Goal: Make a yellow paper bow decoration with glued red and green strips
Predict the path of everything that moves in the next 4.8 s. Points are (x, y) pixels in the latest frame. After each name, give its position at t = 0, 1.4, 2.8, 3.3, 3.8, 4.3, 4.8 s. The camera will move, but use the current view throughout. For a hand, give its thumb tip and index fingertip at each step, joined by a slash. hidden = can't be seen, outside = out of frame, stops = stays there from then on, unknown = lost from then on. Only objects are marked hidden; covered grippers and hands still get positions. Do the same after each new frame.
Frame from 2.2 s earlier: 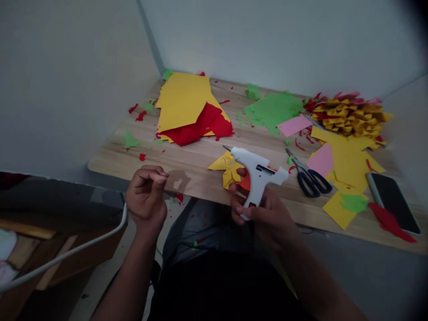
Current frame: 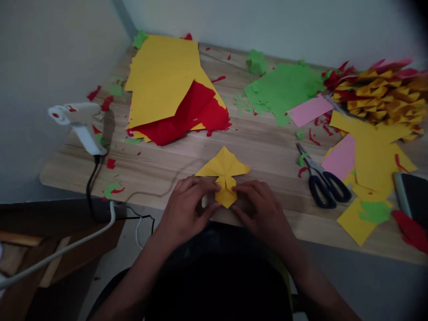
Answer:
folded yellow paper bow: (225, 174) (222, 174) (244, 164) (266, 141) (263, 144) (265, 142) (275, 139)
left hand: (220, 204)/(219, 191) (219, 220)/(225, 198) (245, 183)/(243, 181) (266, 169)/(262, 156) (258, 165)/(254, 151) unknown
right hand: (235, 205)/(233, 190) (232, 207)/(227, 193) (248, 179)/(247, 183) (273, 163)/(271, 150) (265, 166)/(264, 154) (265, 168)/(263, 156) (272, 168)/(273, 158)

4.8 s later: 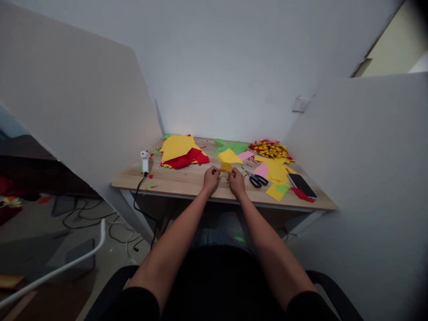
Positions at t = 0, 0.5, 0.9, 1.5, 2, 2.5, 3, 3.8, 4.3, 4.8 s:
folded yellow paper bow: (228, 160) (225, 161) (223, 170) (223, 168) (222, 170) (224, 172) (230, 169) (230, 172) (223, 170) (225, 174)
left hand: (223, 168)/(221, 166) (221, 166)/(220, 164) (225, 169)/(224, 168) (219, 166)/(220, 164) (223, 168)/(221, 167) (222, 168)/(221, 166) (224, 170)/(220, 164) (230, 177)/(225, 168) (219, 167)/(214, 160) (222, 168)/(221, 166)

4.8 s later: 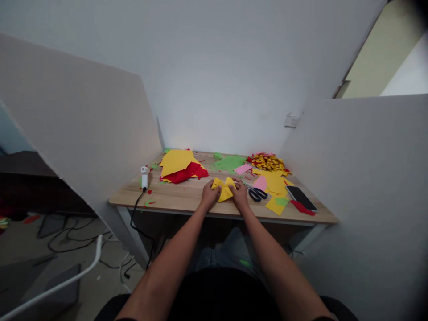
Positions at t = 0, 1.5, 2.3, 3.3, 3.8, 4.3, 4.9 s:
right hand: (229, 185)/(230, 178) (224, 186)/(223, 184) (226, 184)/(226, 181) stops

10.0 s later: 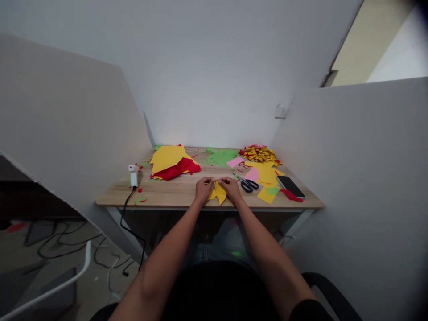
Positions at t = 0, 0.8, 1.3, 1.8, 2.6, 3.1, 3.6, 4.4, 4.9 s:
folded yellow paper bow: (218, 190) (219, 190) (218, 190) (216, 188) (220, 185) (221, 187) (219, 187) (216, 183) (213, 183)
left hand: (214, 179)/(213, 176) (215, 182)/(214, 180) (215, 180)/(214, 178) (212, 178)/(211, 175) (215, 180)/(213, 178) (217, 181)/(215, 181) (214, 179)/(213, 178) (211, 181)/(204, 173) (211, 181)/(203, 172)
right hand: (218, 179)/(217, 177) (220, 178)/(219, 175) (218, 178)/(218, 175) (216, 180)/(216, 178) (219, 179)/(218, 176) (218, 179)/(218, 177) (218, 179)/(217, 177) (222, 179)/(222, 178) (221, 182)/(224, 181)

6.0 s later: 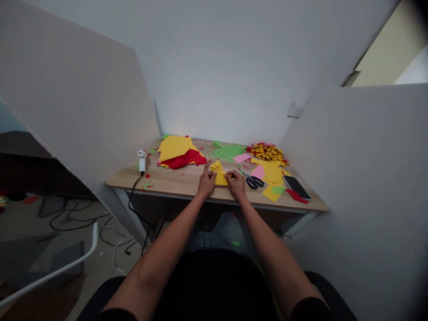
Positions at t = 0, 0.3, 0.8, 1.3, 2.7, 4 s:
left hand: (217, 174)/(212, 162) (221, 177)/(223, 173) (221, 177)/(220, 175) (220, 177)/(221, 177) (221, 178)/(222, 174) (218, 172)/(217, 171)

